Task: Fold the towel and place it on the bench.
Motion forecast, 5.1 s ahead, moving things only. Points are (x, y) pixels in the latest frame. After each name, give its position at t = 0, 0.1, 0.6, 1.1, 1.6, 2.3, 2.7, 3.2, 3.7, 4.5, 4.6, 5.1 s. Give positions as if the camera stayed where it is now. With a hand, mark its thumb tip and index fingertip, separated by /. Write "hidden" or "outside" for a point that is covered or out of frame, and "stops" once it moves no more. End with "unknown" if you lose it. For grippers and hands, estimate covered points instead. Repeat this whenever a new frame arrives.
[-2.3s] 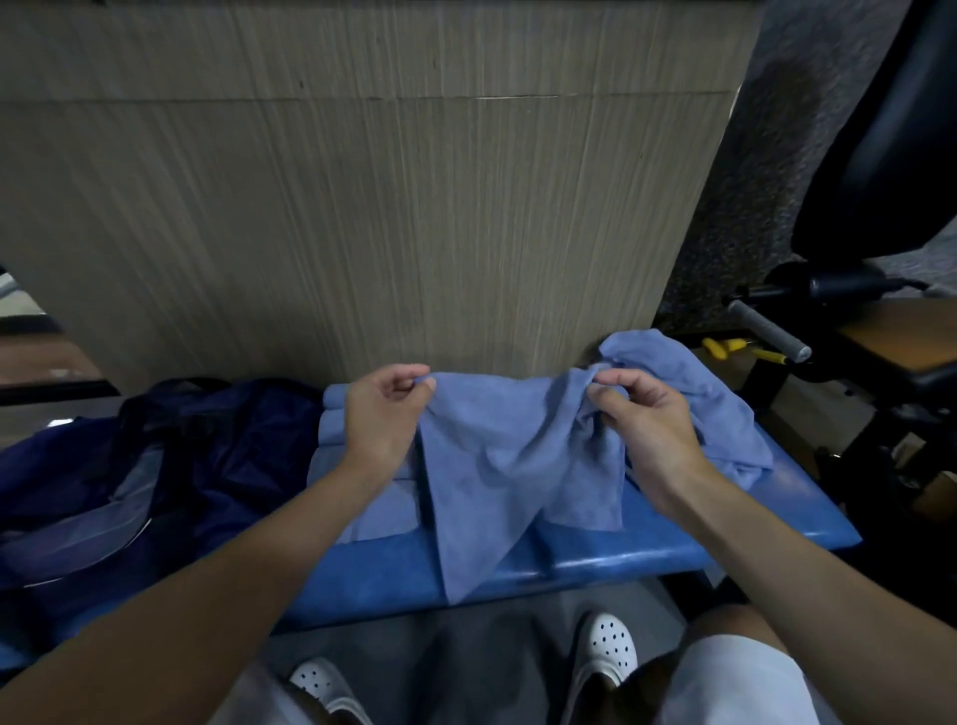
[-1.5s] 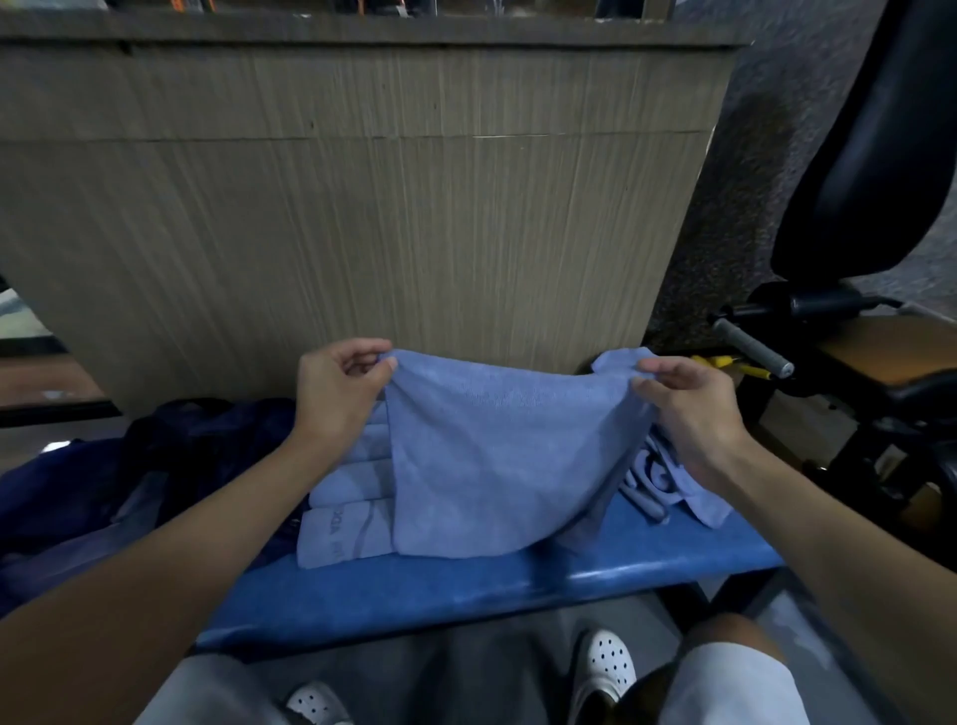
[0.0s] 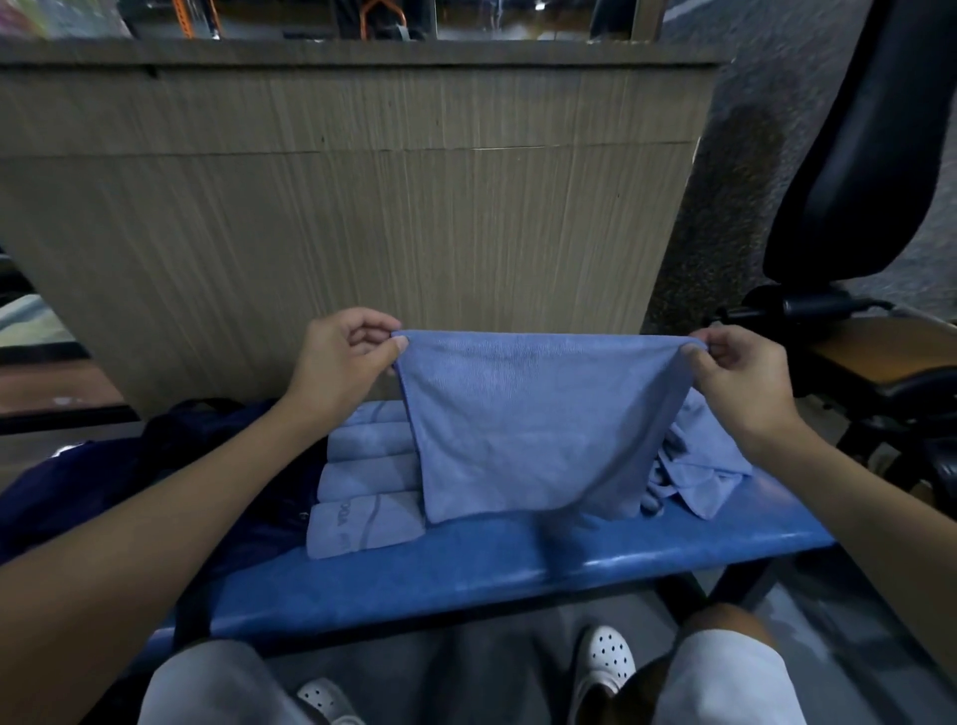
light blue towel: (538, 423) (540, 438) (526, 470) (522, 471) (525, 472) (525, 472) (523, 473) (521, 474) (521, 473) (524, 456) stops
left hand: (403, 340)/(400, 330) (404, 344)/(398, 334) (431, 389)/(434, 385) (454, 422)/(460, 423) (478, 545)/(476, 532) (411, 542)/(427, 534) (440, 526)/(441, 525) (407, 547)/(418, 546) (408, 543)/(418, 540) (435, 469)/(436, 481) (439, 469)/(439, 478) (437, 483)/(429, 477)
right hand: (688, 341)/(684, 347) (688, 345)/(683, 350) (611, 385)/(612, 395) (593, 425)/(601, 440) (607, 527)/(619, 520) (596, 520)/(615, 507) (591, 539)/(613, 526) (602, 546)/(608, 525) (610, 549)/(601, 530) (607, 495)/(609, 499) (611, 494)/(622, 490) (604, 500)/(617, 498)

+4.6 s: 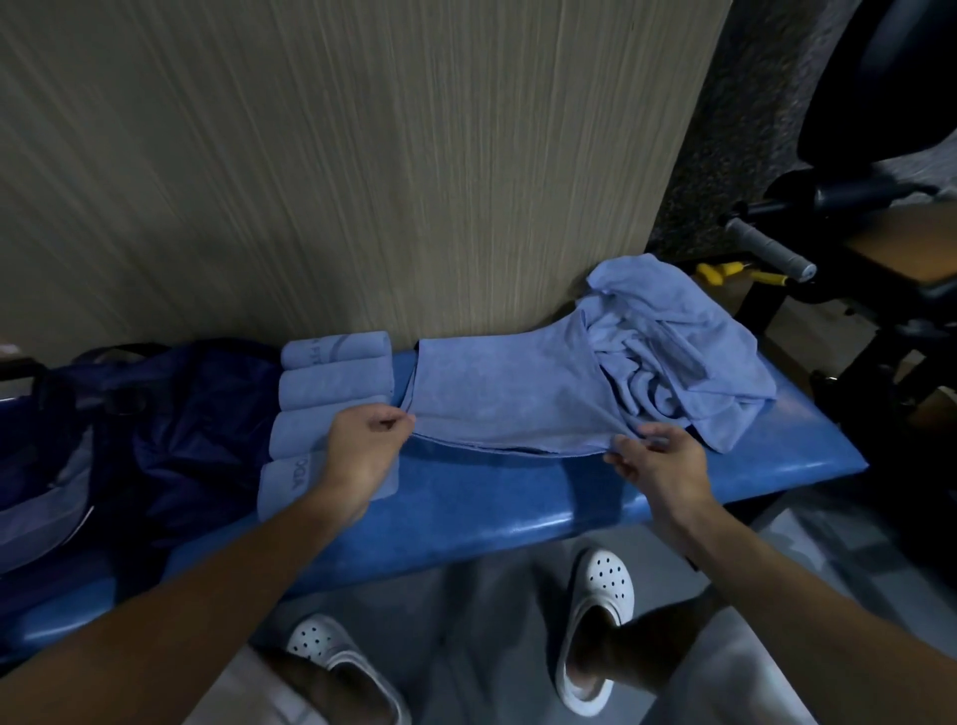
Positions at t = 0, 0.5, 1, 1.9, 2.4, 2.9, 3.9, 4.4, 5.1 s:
light blue towel: (511, 395) (508, 395) (506, 400) (504, 416) (513, 432) (512, 433) (522, 410) (508, 393) (511, 326)
left hand: (408, 417)/(409, 427) (407, 432)/(397, 426) (397, 428)/(396, 420) (415, 464)/(400, 459) (443, 520)/(435, 543) (414, 508)/(420, 522) (393, 423)/(392, 426) (339, 329)/(332, 320) (337, 238)/(318, 231)
right hand: (616, 435)/(628, 429) (607, 443)/(622, 440) (596, 453)/(600, 448) (607, 452)/(609, 473) (623, 482)/(632, 503) (630, 476)/(639, 502) (648, 438)/(660, 436) (665, 327)/(680, 301) (700, 229)/(724, 210)

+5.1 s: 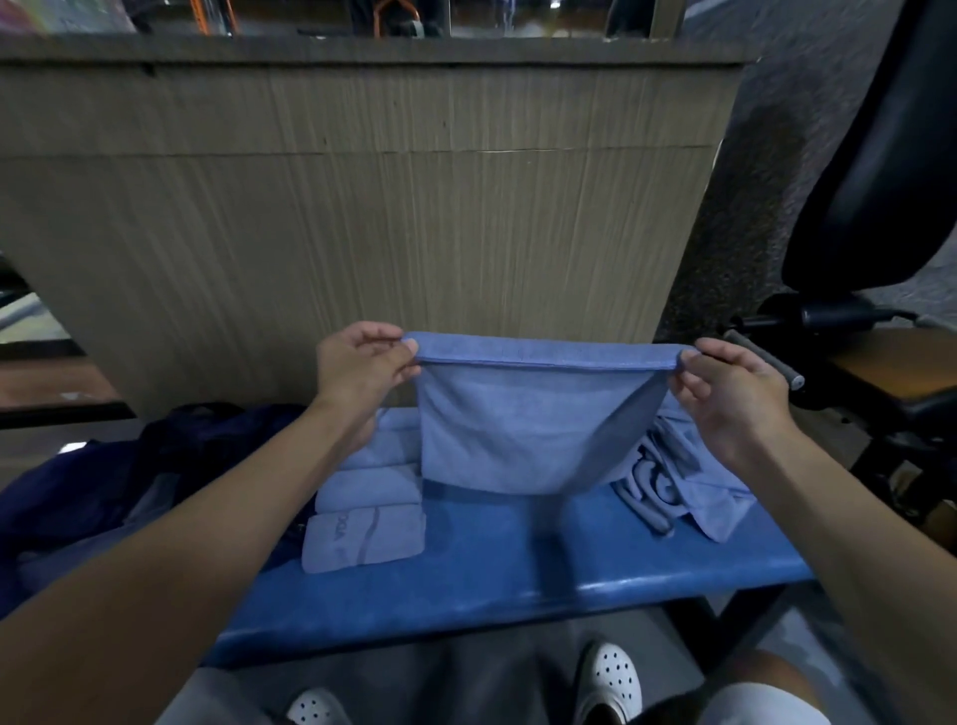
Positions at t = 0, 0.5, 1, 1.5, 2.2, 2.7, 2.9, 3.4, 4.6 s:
light blue towel: (535, 414) (529, 376) (532, 513) (536, 540) (533, 537) (530, 519) stops
left hand: (411, 340)/(400, 336) (417, 310)/(408, 307) (420, 513)/(417, 508) (420, 579)/(428, 555) (425, 518)/(423, 524) (444, 468)/(442, 470) (441, 465)/(441, 467) (465, 466)/(466, 459) (570, 528)/(577, 491)
right hand: (680, 353)/(696, 342) (661, 323)/(675, 315) (654, 520)/(671, 515) (659, 593)/(653, 564) (647, 537)/(648, 545) (625, 484)/(632, 494) (626, 483)/(637, 489) (626, 484)/(640, 481) (609, 520)/(623, 530)

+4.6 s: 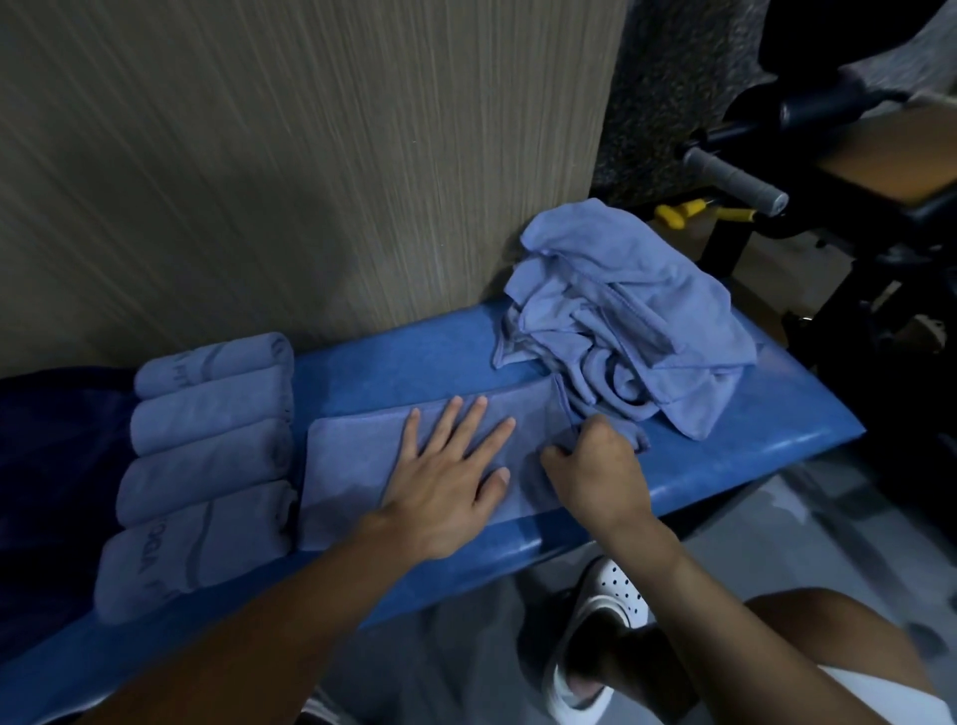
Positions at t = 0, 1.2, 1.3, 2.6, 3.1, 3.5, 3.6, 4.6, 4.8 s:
light blue towel: (441, 466) (433, 470) (434, 470) (433, 466) (436, 464) (452, 459) (454, 458) (465, 454) (461, 461)
left hand: (502, 467)/(508, 411) (479, 413)/(471, 431) (477, 417)/(472, 432) (487, 481)/(464, 405) (487, 488)/(466, 409) (497, 496)/(474, 411) (497, 496)/(467, 409) (484, 444)/(459, 411) (462, 391)/(466, 407)
right hand: (554, 444)/(574, 453) (503, 507)/(490, 478) (504, 514)/(490, 483) (502, 464)/(517, 439) (495, 466)/(526, 468) (499, 463)/(531, 443) (503, 462)/(532, 431) (506, 482)/(507, 409) (490, 500)/(486, 421)

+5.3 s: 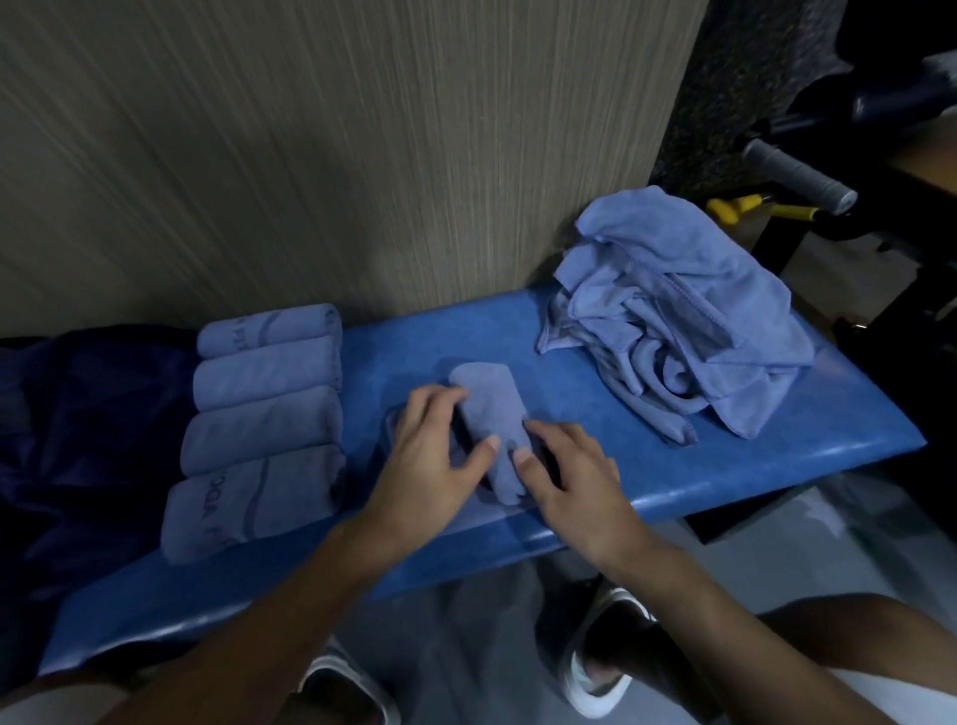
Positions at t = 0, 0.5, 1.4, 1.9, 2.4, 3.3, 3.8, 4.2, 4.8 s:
light blue towel: (486, 433) (483, 438) (464, 432) (438, 450) (448, 461) (498, 425) (482, 359) (302, 320) (264, 307)
left hand: (494, 435)/(468, 396) (480, 468)/(466, 408) (452, 388)/(448, 401) (416, 444)/(389, 410) (431, 460)/(422, 401) (485, 446)/(447, 365) (439, 375)/(440, 356) (242, 320)/(259, 325) (211, 296)/(208, 313)
right hand: (518, 449)/(519, 418) (500, 447)/(530, 410) (465, 456)/(480, 396) (445, 461)/(460, 427) (458, 469)/(469, 425) (502, 466)/(534, 392) (525, 379)/(519, 350) (330, 292)/(341, 313) (292, 283)/(305, 301)

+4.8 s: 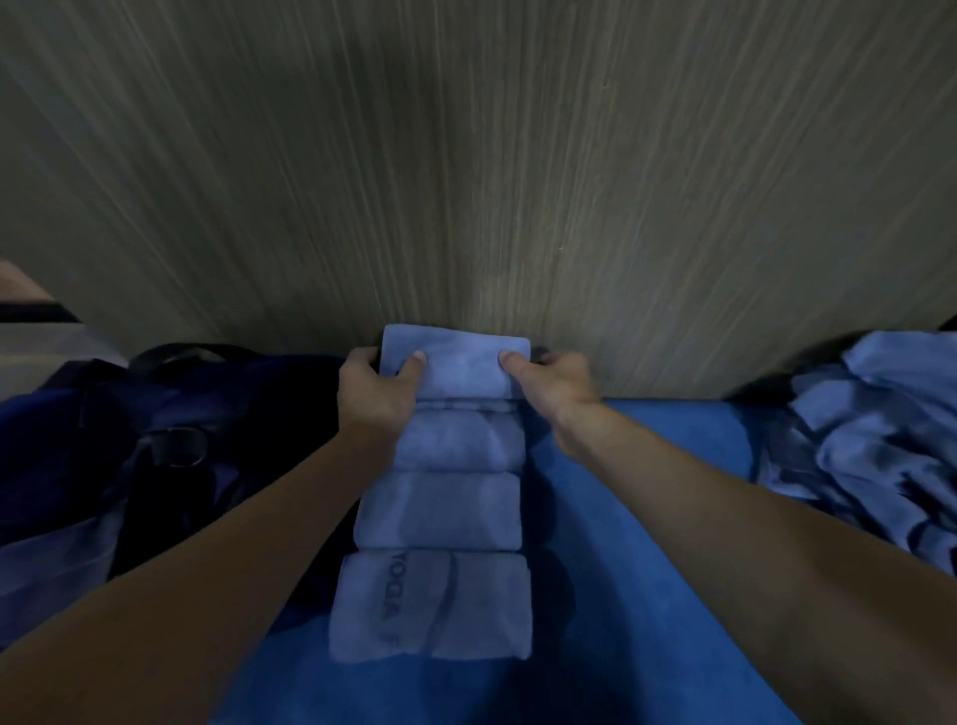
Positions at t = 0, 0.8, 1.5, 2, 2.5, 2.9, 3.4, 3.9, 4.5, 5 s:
light blue towel: (455, 363) (458, 376) (462, 383) (469, 379) (438, 376) (438, 376) (438, 376) (438, 376) (438, 376) hidden
light blue towel: (905, 419) (905, 419) (905, 419) (905, 419) (905, 419) (815, 432) (805, 437) (826, 432) (691, 388) (638, 395)
left hand: (420, 346)/(403, 359) (421, 362)/(393, 351) (442, 409)/(449, 372) (451, 397)/(452, 356) (654, 352)/(643, 337) outside/(949, 416) outside outside outside/(827, 390) (747, 239)/(720, 363)
right hand: (505, 351)/(510, 372) (492, 361)/(514, 348) (501, 398)/(499, 371) (505, 390)/(505, 353) (767, 402)/(735, 380) outside outside outside outside outside

